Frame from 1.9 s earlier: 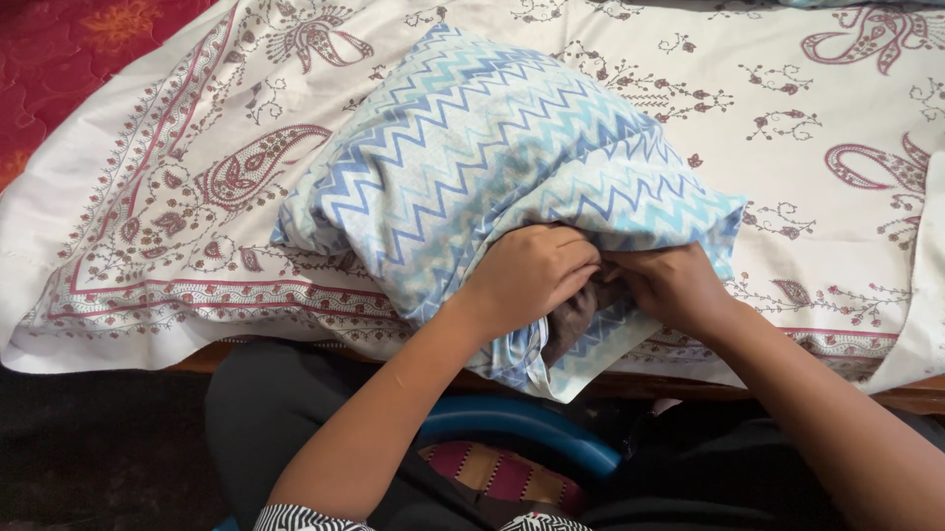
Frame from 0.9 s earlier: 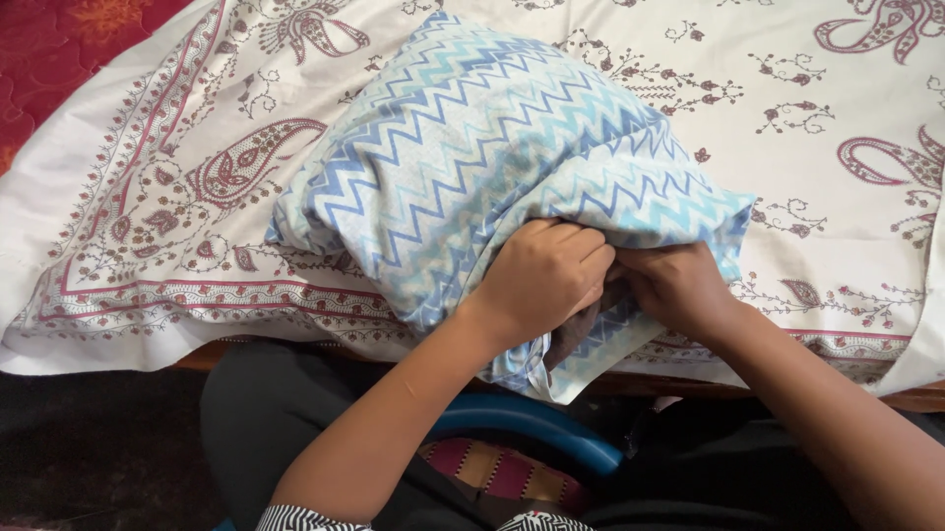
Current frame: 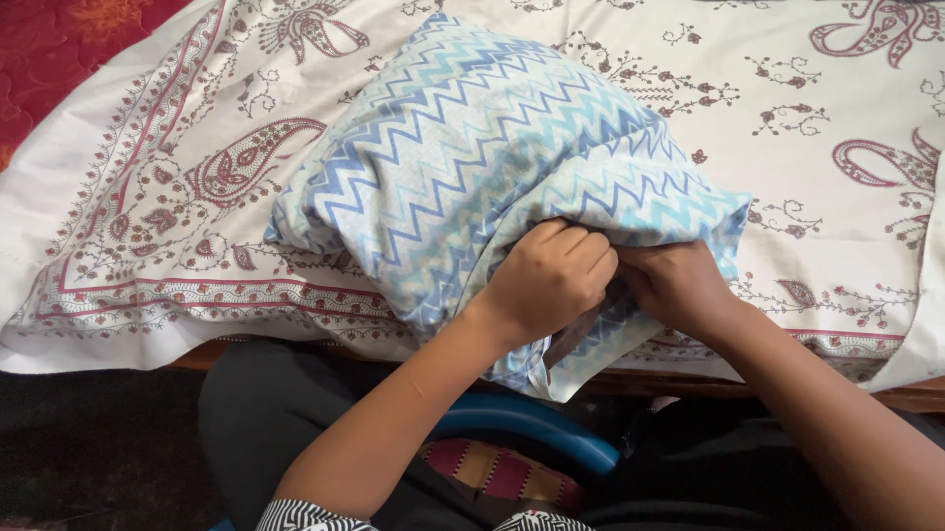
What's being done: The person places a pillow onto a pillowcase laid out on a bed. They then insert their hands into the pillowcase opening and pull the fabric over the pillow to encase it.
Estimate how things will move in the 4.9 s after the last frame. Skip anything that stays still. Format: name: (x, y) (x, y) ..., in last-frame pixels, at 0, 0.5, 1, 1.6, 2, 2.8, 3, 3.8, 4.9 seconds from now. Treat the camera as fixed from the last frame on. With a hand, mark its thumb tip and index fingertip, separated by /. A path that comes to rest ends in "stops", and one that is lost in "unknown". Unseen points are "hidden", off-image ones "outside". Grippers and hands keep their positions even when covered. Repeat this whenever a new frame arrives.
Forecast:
left hand: (597, 272)/(590, 273) (598, 275)/(592, 263) (595, 276)/(590, 264) (597, 267)/(589, 261) (612, 289)/(591, 258) (606, 275)/(594, 249) (600, 276)/(595, 247) (610, 271)/(600, 240) (617, 284)/(602, 245)
right hand: (626, 269)/(609, 250) (626, 271)/(606, 251) (626, 270)/(608, 249) (623, 274)/(607, 249) (633, 270)/(621, 248) (672, 259)/(660, 220) (662, 259)/(647, 221) (661, 247)/(650, 229) (658, 258)/(638, 231)

